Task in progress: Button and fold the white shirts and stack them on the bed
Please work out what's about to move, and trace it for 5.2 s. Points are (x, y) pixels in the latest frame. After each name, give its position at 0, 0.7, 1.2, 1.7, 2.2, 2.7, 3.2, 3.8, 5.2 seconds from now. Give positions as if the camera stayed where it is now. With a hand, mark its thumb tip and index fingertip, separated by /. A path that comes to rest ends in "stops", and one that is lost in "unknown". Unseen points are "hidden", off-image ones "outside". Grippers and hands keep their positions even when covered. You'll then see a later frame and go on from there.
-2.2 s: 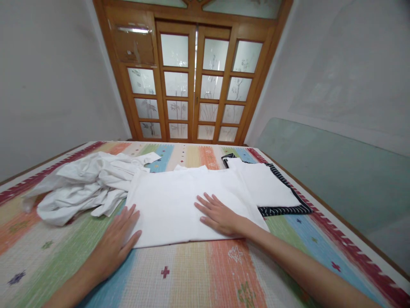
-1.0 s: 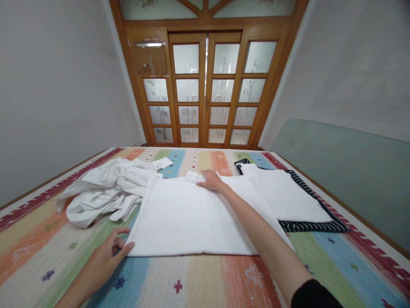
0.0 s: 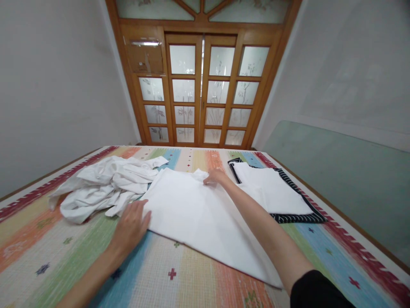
white shirt: (202, 214) (202, 214) (207, 214) (204, 218) (203, 218) (202, 218) (202, 214) (200, 212) (203, 202)
left hand: (151, 213)/(151, 205) (199, 236)/(204, 216) (185, 229)/(192, 210) (173, 208)/(178, 198) (173, 197)/(163, 183) (181, 204)/(178, 194) (174, 189)/(169, 180) unknown
right hand: (204, 184)/(209, 175) (207, 185)/(209, 175) (215, 189)/(215, 169) (220, 194)/(227, 172) (228, 194)/(238, 174) (228, 200)/(222, 186) (231, 186)/(227, 173) (233, 186)/(229, 174) (265, 160)/(265, 159)

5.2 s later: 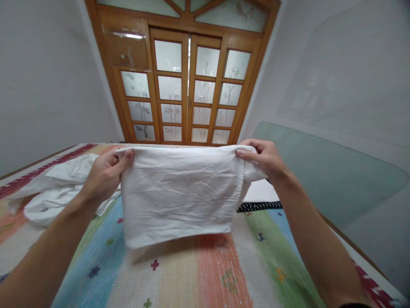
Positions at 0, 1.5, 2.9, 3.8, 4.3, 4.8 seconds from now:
white shirt: (183, 192) (182, 212) (184, 216) (183, 216) (180, 216) (180, 218)
left hand: (136, 152)/(139, 157) (166, 237)/(177, 228) (175, 250)/(170, 246) (193, 257)/(209, 231) (218, 268)/(234, 251) (218, 268)/(232, 255)
right hand: (237, 152)/(238, 152) (199, 234)/(192, 229) unknown

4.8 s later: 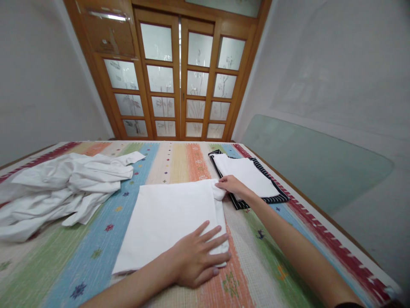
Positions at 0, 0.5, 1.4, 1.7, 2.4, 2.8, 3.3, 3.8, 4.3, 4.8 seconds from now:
white shirt: (176, 221) (176, 221) (176, 221) (176, 221) (175, 219) (184, 220) stops
left hand: (219, 275)/(233, 259) (219, 276)/(232, 260) (219, 275)/(232, 259) (219, 276)/(232, 259) (207, 235)/(214, 231) (184, 191)/(186, 193) (168, 177)/(169, 187) (168, 177)/(167, 188) (170, 181)/(171, 188) (167, 179)/(169, 185)
right hand: (217, 186)/(219, 188) (216, 184)/(219, 180) (221, 188)/(217, 180) (219, 189)/(216, 180) (224, 189)/(216, 179) (221, 182)/(220, 177) (212, 176)/(214, 175) (213, 180)/(209, 179) (213, 179)/(215, 177) (210, 178)/(212, 175)

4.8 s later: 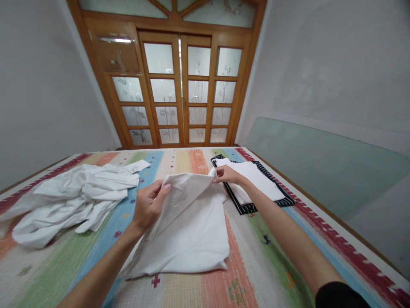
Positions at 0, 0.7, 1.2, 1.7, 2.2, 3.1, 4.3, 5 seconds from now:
left hand: (169, 186)/(171, 192) (171, 188)/(173, 194) (176, 198)/(180, 200) (215, 274)/(212, 275) (220, 263)/(217, 265) (220, 266)/(225, 229) (167, 205)/(167, 193) (154, 235)/(138, 236)
right hand: (212, 183)/(214, 180) (214, 187)/(212, 182) (214, 188)/(216, 189) (216, 188)/(212, 188) (215, 183)/(215, 183) (218, 191)/(214, 184) (188, 288)/(177, 246) (214, 209)/(215, 204)

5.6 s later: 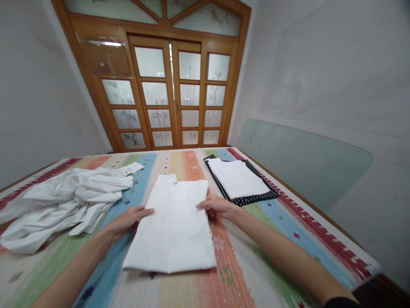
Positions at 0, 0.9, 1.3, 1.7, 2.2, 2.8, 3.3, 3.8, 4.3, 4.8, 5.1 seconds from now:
white shirt: (174, 222) (217, 188) (239, 173) (241, 170) (240, 174) stops
left hand: (157, 211)/(155, 213) (197, 194)/(188, 181) (224, 177)/(213, 166) (229, 176)/(220, 167) (229, 180)/(215, 168) (240, 189)/(237, 181) (242, 198)/(240, 184) (240, 197)/(241, 190) (158, 187)/(161, 180) (106, 185)/(105, 186) (128, 169)/(129, 170)
right hand: (196, 208)/(201, 205) (228, 180)/(228, 169) (246, 168)/(249, 159) (248, 167)/(251, 161) (247, 172)/(251, 168) (239, 166)/(240, 158) (234, 171)/(236, 165) (235, 177)/(235, 169) (232, 180)/(233, 173) (205, 190)/(203, 178) (184, 197)/(182, 188)

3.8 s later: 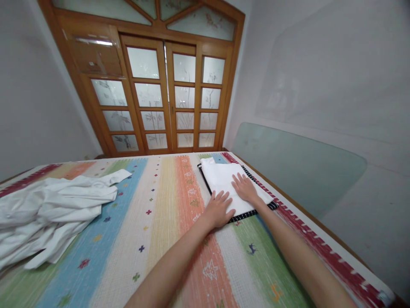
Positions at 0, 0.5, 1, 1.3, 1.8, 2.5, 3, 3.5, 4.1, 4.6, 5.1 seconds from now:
white shirt: (59, 209) (59, 209) (59, 206) (57, 208) (106, 206) (161, 200) (166, 203) (164, 204) (163, 205) (162, 205) (158, 208)
left hand: (236, 212)/(237, 202) (144, 201)/(148, 192) (80, 201)/(80, 201) (108, 182)/(110, 182) (180, 221)/(180, 222) (146, 215)/(153, 202) (141, 206)/(141, 200) (169, 235)/(174, 234) (128, 216)/(130, 216) (116, 214)/(110, 207) (99, 201)/(99, 202)
right hand: (230, 186)/(230, 177) (227, 189)/(229, 181) (198, 201)/(196, 188) (173, 211)/(173, 199) (162, 207)/(161, 203) (212, 154)/(208, 152) (197, 182)/(198, 181) (152, 208)/(156, 202) (155, 203)/(156, 206) (169, 226)/(176, 228) (180, 189)/(181, 192)

